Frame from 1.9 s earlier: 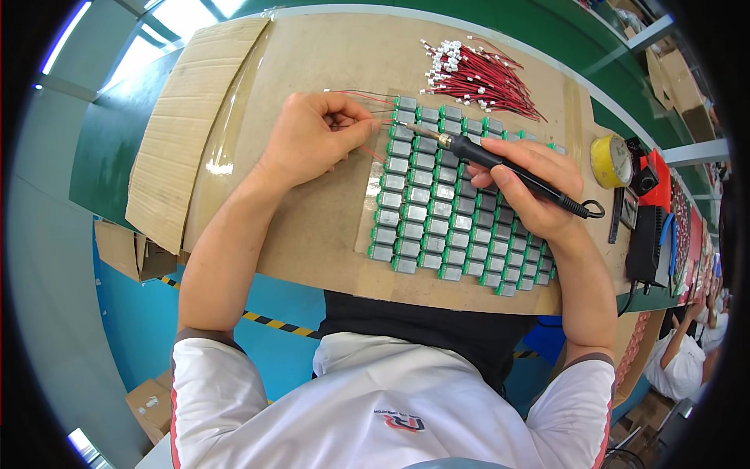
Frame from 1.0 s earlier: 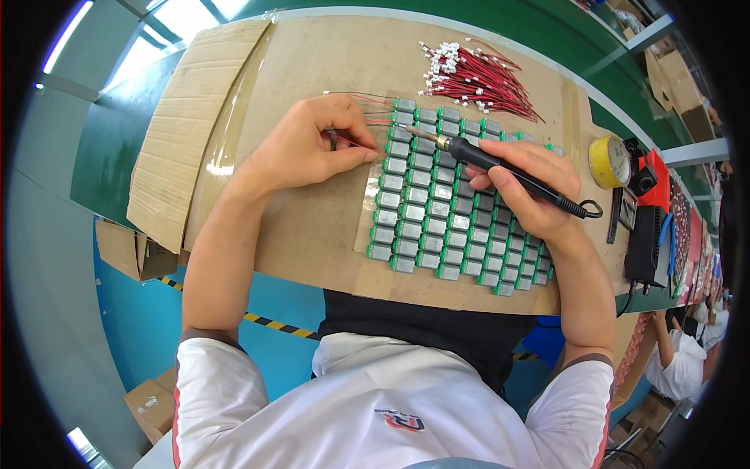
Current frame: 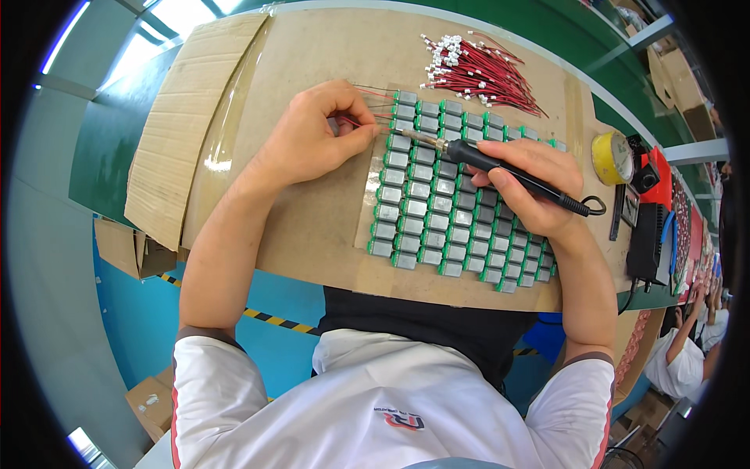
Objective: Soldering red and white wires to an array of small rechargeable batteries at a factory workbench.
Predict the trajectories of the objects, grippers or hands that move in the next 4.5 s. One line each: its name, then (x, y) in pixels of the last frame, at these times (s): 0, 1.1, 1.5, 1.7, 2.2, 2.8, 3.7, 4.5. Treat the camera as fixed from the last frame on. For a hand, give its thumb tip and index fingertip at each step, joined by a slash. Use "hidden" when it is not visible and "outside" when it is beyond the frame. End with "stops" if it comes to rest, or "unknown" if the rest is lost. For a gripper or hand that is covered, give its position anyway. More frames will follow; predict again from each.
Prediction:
black soldering iron: (486, 162) (490, 161) (550, 111) (572, 105) (552, 98) (573, 96) (470, 149) (495, 166)
red and black wire lead with white plug: (346, 121) (347, 121) (346, 121) (345, 122) (341, 120) (336, 118) (372, 117) (372, 117)
red and black wire lead with white plug: hidden hidden hidden hidden (514, 84) (537, 69) (375, 164) (341, 141)
left hand: (368, 129)/(363, 127) (369, 130)/(362, 128) (369, 131)/(360, 129) (369, 130)/(358, 128) (366, 129)/(358, 127) (366, 129)/(359, 123) (402, 175)/(406, 164) (368, 147)/(366, 145)
right hand: (491, 175)/(483, 143) (491, 173)/(484, 141) (545, 117)/(539, 83) (553, 98)/(550, 82) (529, 97)/(533, 82) (553, 90)/(556, 72) (449, 177)/(444, 156) (483, 184)/(483, 137)

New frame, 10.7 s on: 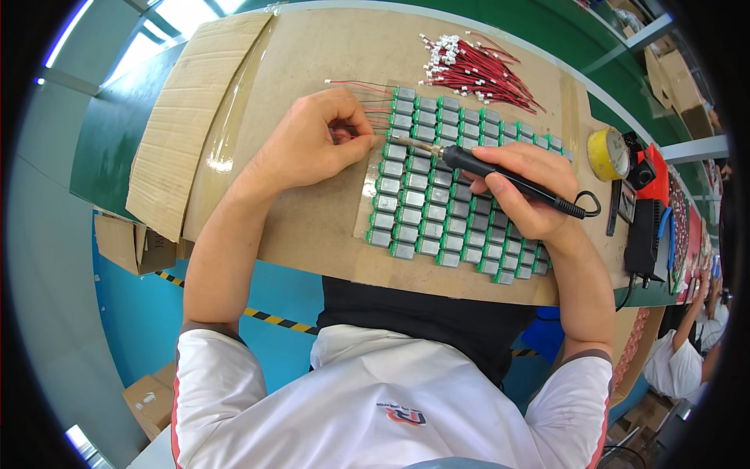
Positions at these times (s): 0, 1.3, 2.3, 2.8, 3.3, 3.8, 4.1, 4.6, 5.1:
black soldering iron: (483, 168) (545, 95) (553, 156) (488, 150) (464, 145) (500, 158) (485, 166) (480, 170) (481, 171)
red and black wire lead with white plug: (343, 134) (343, 129) hidden hidden (343, 112) hidden hidden hidden hidden
red and black wire lead with white plug: hidden (514, 81) (427, 120) (370, 151) (383, 160) (347, 137) (343, 133) stops
left hand: (370, 141)/(360, 136) (369, 135)/(358, 133) (386, 108)/(388, 76) (401, 163)/(405, 158) (414, 174)/(414, 169) (371, 143)/(365, 145) stops
right hand: (488, 180)/(477, 151) (532, 97)/(530, 83) (477, 128)/(477, 101) (453, 167)/(448, 141) (441, 173)/(437, 155) (495, 176)/(492, 132) (491, 176)/(478, 148) (487, 181)/(476, 154) (486, 181)/(476, 156)

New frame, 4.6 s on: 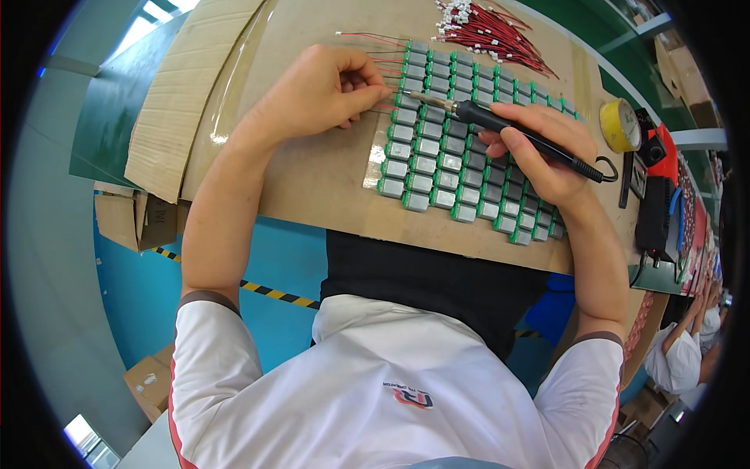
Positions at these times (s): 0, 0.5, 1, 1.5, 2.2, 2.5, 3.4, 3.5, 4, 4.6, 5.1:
black soldering iron: (498, 123) (498, 124) (500, 124) (501, 125) (518, 115) (527, 127) (506, 131) (504, 134) (499, 140) stops
left hand: (386, 93)/(377, 96) (388, 93)/(377, 95) (388, 93)/(377, 96) (387, 94)/(377, 96) (388, 92)/(378, 95) (389, 94)/(378, 96) (381, 110)/(378, 104) (380, 111)/(376, 105) (374, 104)/(365, 98) stops

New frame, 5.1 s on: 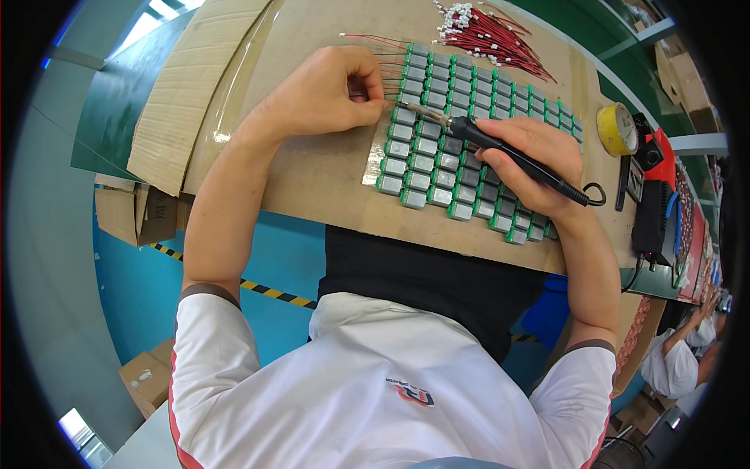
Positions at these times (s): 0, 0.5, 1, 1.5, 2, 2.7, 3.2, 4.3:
black soldering iron: (490, 142) (493, 140) (503, 133) (552, 50) (543, 48) (548, 71) (486, 103) (518, 105)
red and black wire lead with white plug: (357, 93) (358, 92) (359, 92) (362, 94) (363, 91) hidden hidden (371, 77)
red and black wire lead with white plug: hidden hidden hidden hidden (507, 32) (484, 60) (403, 105) (334, 104)
left hand: (377, 104)/(365, 99) (377, 104)/(364, 100) (376, 105)/(366, 99) (382, 108)/(368, 102) (384, 105)/(372, 99) (381, 80)/(372, 72) (408, 111)/(406, 109) (365, 112)/(363, 109)
right hand: (486, 156)/(481, 124) (487, 155)/(484, 120) (493, 151)/(492, 112) (527, 48)/(527, 33) (530, 52)/(526, 39) (514, 79)/(514, 53) (462, 126)/(452, 100) (502, 128)/(500, 69)

